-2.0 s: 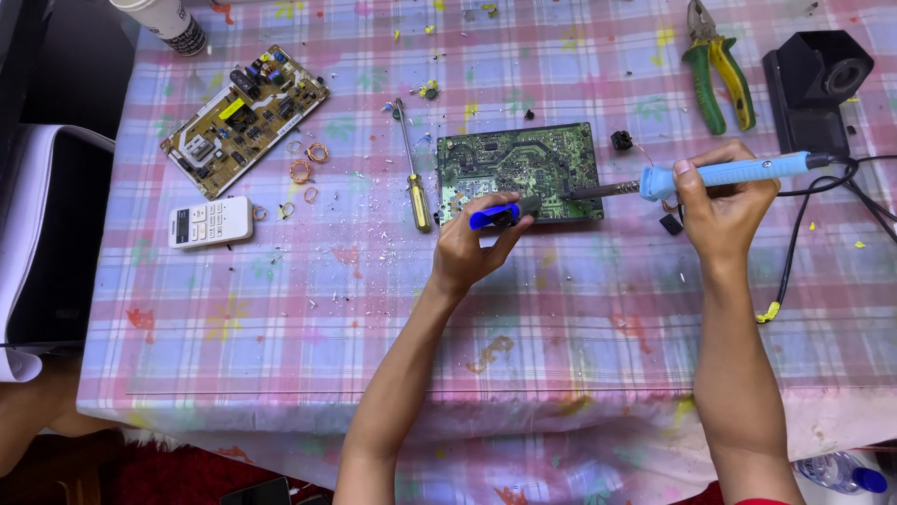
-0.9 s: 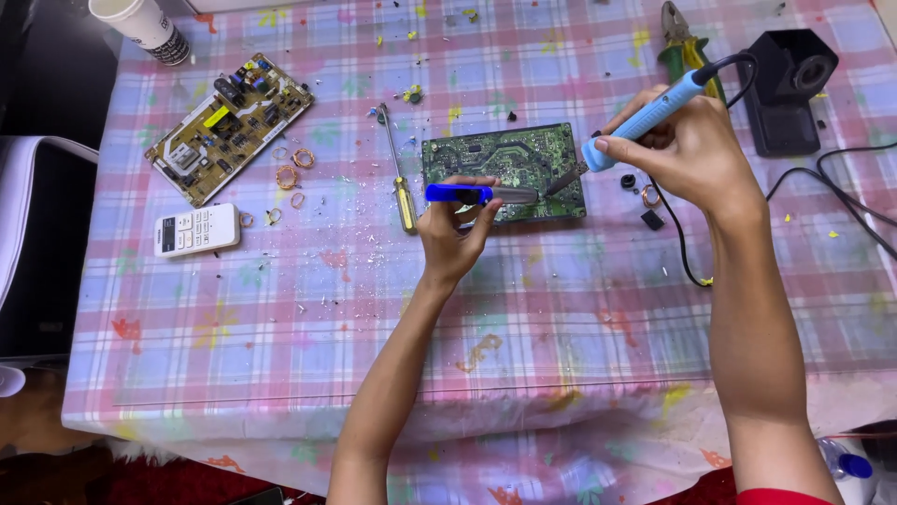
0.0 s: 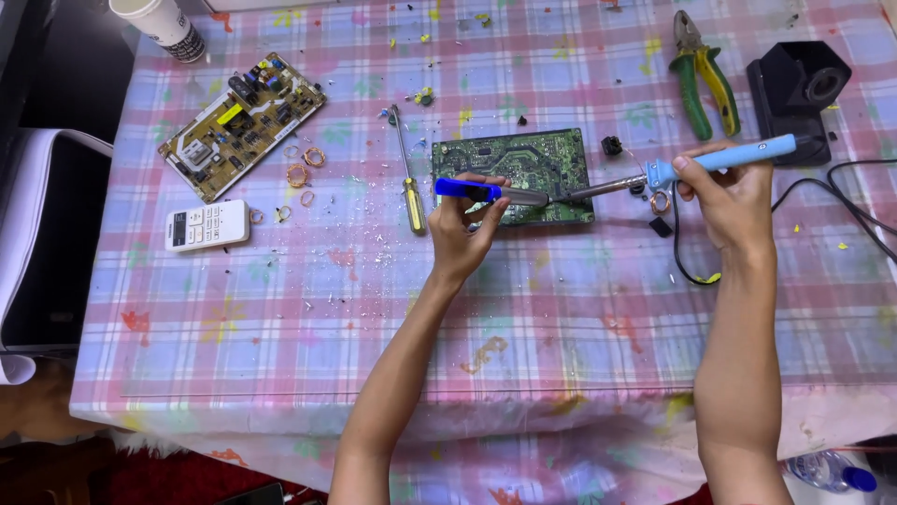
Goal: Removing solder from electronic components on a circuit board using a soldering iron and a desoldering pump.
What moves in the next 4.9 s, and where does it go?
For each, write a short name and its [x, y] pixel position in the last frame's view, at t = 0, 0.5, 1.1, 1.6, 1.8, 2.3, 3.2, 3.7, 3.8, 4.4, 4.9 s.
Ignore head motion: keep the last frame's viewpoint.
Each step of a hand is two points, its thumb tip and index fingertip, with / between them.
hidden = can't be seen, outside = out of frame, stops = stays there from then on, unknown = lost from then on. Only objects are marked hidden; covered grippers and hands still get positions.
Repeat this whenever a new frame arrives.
blue soldering iron: [680, 170] [699, 157] [676, 170] [670, 187] [677, 176] [691, 170] [679, 173] stops
blue and silver desoldering pump: [495, 194] [519, 210] [473, 193] [463, 191] [449, 198] [456, 227] [447, 224] [438, 231] [450, 235] [440, 235] [396, 218]
left hand: [508, 201]/[486, 179] [544, 220]/[532, 196] [493, 192]/[475, 183] [486, 188]/[466, 178] [470, 190]/[456, 182] [489, 255]/[463, 228] [458, 228]/[430, 225] [471, 250]/[439, 216] [471, 243]/[454, 216] [447, 247]/[450, 219] [392, 221]/[370, 226]
right hand: [674, 158]/[683, 163] [701, 144]/[712, 155] [677, 152]/[679, 158] [666, 182]/[670, 178] [683, 167]/[685, 164] [695, 151]/[699, 163] [681, 156]/[685, 166] stops

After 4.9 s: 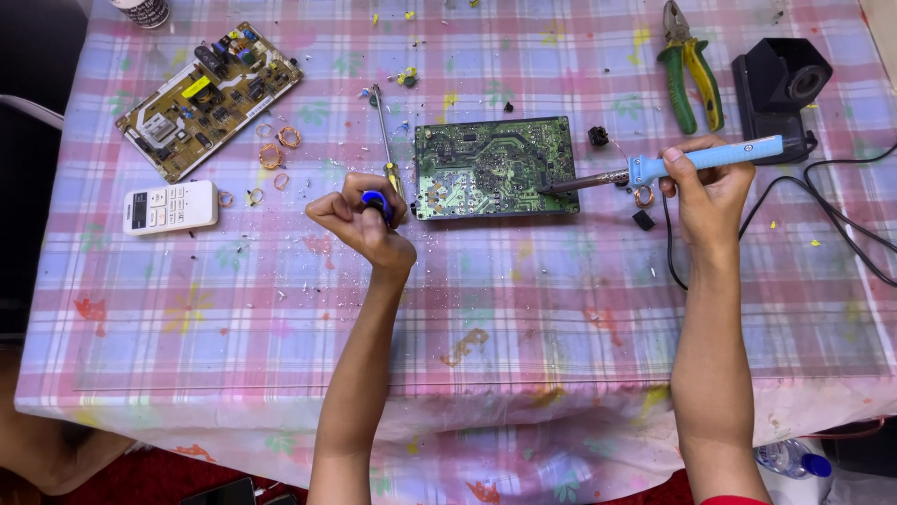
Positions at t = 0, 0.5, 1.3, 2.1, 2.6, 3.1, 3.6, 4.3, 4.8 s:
blue soldering iron: [666, 166] [846, 142] [758, 140] outside [892, 145] [877, 151] [870, 141] [861, 142] [861, 142]
blue and silver desoldering pump: [374, 205] [400, 183] [400, 204] [377, 175] [374, 176] [377, 176] [365, 170] [376, 170] [425, 165]
copper wire coil with loose end: [643, 195] [643, 195] [643, 195] [643, 195] [643, 195] [643, 195] [643, 195] [628, 168] [602, 170]
left hand: [371, 207]/[346, 213] [405, 175]/[382, 174] [336, 160]/[391, 189] [369, 161]/[338, 152] [361, 161]/[338, 157] [365, 160]/[339, 155] [348, 166]/[330, 167] [350, 164]/[339, 166] [385, 157]/[399, 148]
right hand: [669, 148]/[673, 160] [854, 143]/[855, 146] [782, 126]/[769, 141] outside outside/[894, 141] [890, 153]/[886, 148] [868, 141]/[872, 144] [617, 178]/[627, 162] [599, 168]/[597, 162]

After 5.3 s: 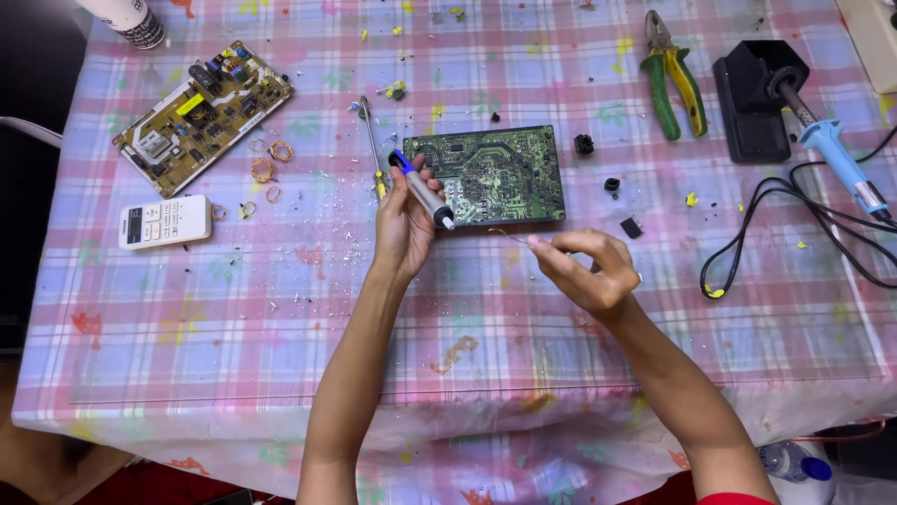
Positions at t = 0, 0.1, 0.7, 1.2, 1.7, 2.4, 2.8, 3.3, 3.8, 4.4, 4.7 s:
blue and silver desoldering pump: [422, 191] [422, 191] [420, 184] [408, 180] [411, 184] [424, 195] [430, 196] [446, 186] [455, 188] [455, 190] [444, 185]
copper wire coil with loose end: [521, 241] [515, 243] [518, 227] [516, 222] [516, 219] [529, 205] [529, 202] [552, 199] [563, 186] [552, 190] [560, 182]
left hand: [392, 171]/[422, 158] [393, 172]/[421, 159] [386, 171]/[400, 158] [378, 172]/[376, 154] [388, 179]/[373, 158] [410, 192]/[386, 174] [419, 193]/[398, 178] [436, 180]/[420, 166] [436, 184]/[424, 176] [434, 187]/[422, 179] [423, 183]/[409, 175]
right hand: [542, 237]/[533, 244] [538, 241]/[524, 247] [546, 229]/[528, 230] [540, 220]/[533, 226] [531, 217]/[525, 218] [535, 202]/[534, 201] [533, 200]/[530, 197] [560, 199]/[556, 186] [567, 182]/[565, 178] [553, 189]/[554, 189] [561, 184]/[562, 173]

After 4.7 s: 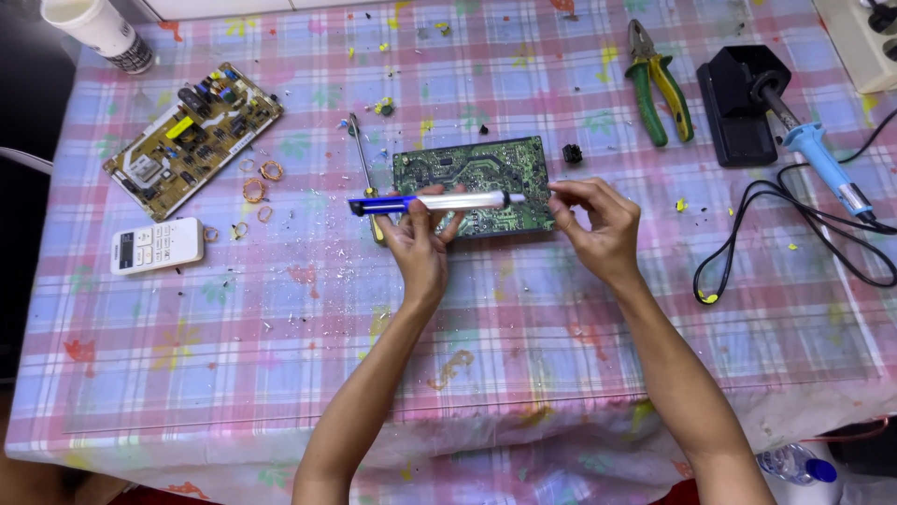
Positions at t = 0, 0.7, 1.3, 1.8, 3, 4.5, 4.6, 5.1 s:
blue and silver desoldering pump: [433, 202] [441, 203] [430, 199] [428, 199] [430, 203] [393, 214] [406, 222] [415, 238]
copper wire coil with loose end: [547, 198] [541, 206] [549, 202] [542, 202] [543, 203] [673, 161] stops
left hand: [412, 201]/[399, 193] [429, 200]/[407, 189] [417, 199]/[395, 188] [421, 195]/[395, 187] [415, 200]/[398, 189] [392, 205]/[388, 191] [377, 220]/[418, 213] [400, 221]/[384, 218]
right hand: [550, 197]/[550, 187] [545, 204]/[545, 206] [554, 199]/[558, 204] [550, 201]/[549, 208] [548, 200]/[544, 187] [671, 151]/[679, 139] [666, 150]/[675, 137] [649, 156]/[656, 143]

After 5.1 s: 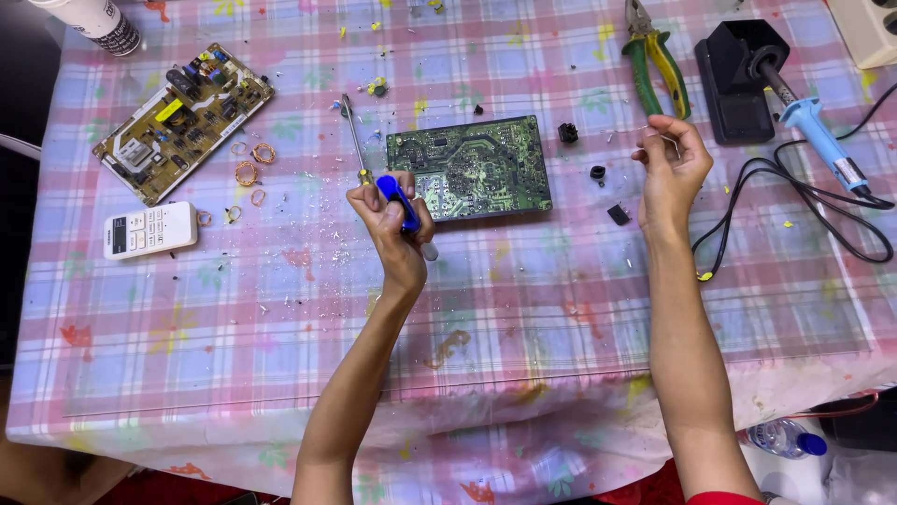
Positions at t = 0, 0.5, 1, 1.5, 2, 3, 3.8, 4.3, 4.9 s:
blue and silver desoldering pump: [408, 217] [402, 225] [402, 221] [377, 217] [402, 200] [390, 199] [417, 187] [418, 184] [410, 188]
copper wire coil with loose end: [669, 142] [671, 151] [631, 153] [591, 155] [500, 228] [495, 211] [509, 204] [520, 193] [524, 193]
left hand: [393, 200]/[377, 198] [385, 212]/[374, 205] [361, 207]/[408, 208] [326, 202]/[339, 193] [360, 180]/[372, 172] [348, 183]/[352, 174] [386, 178]/[379, 166] [389, 179]/[375, 169] [389, 182]/[369, 172]
right hand: [645, 133]/[652, 119] [605, 143]/[603, 131] [642, 156]/[644, 133] [591, 146]/[587, 145] [509, 226]/[512, 226] [519, 206]/[507, 205] [513, 206]/[512, 199] [524, 195]/[531, 186] [531, 190]/[530, 189]

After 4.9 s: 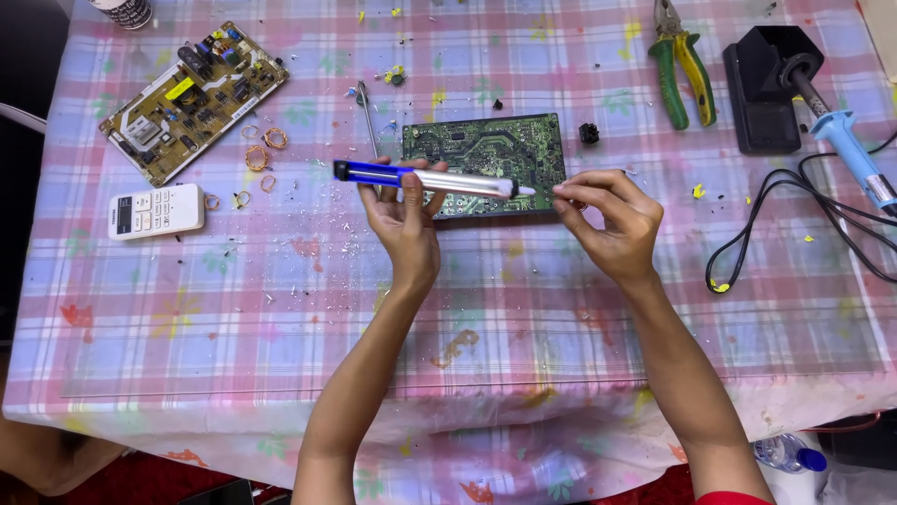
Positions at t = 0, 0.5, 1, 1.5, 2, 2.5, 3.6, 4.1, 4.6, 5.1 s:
blue soldering iron: [840, 135] [840, 135] [840, 135] [840, 135] [840, 135] [840, 135] [840, 135] [840, 135] [840, 135] [861, 126]
blue and silver desoldering pump: [430, 181] [420, 178] [425, 180] [439, 183] [433, 182] [429, 181] [455, 192] [430, 197] [415, 193] [476, 199]
copper wire coil with loose end: [552, 194] [547, 194] [549, 192] [549, 208] [565, 216] [570, 209] [641, 180] stops
left hand: [410, 174]/[388, 162] [402, 174]/[378, 161] [414, 176]/[383, 161] [423, 176]/[400, 159] [440, 182]/[407, 152] [438, 182]/[403, 157] [433, 171]/[471, 154] [452, 199]/[448, 189] [365, 167]/[415, 187] [506, 212]/[498, 192]
right hand: [557, 191]/[557, 189] [561, 190]/[550, 189] [574, 190]/[560, 191] [545, 203]/[557, 193] [541, 208]/[542, 187] [550, 200]/[550, 187] [641, 161]/[647, 144] [694, 122]/[689, 112] [852, 152]/[839, 158] [877, 131]/[879, 127]

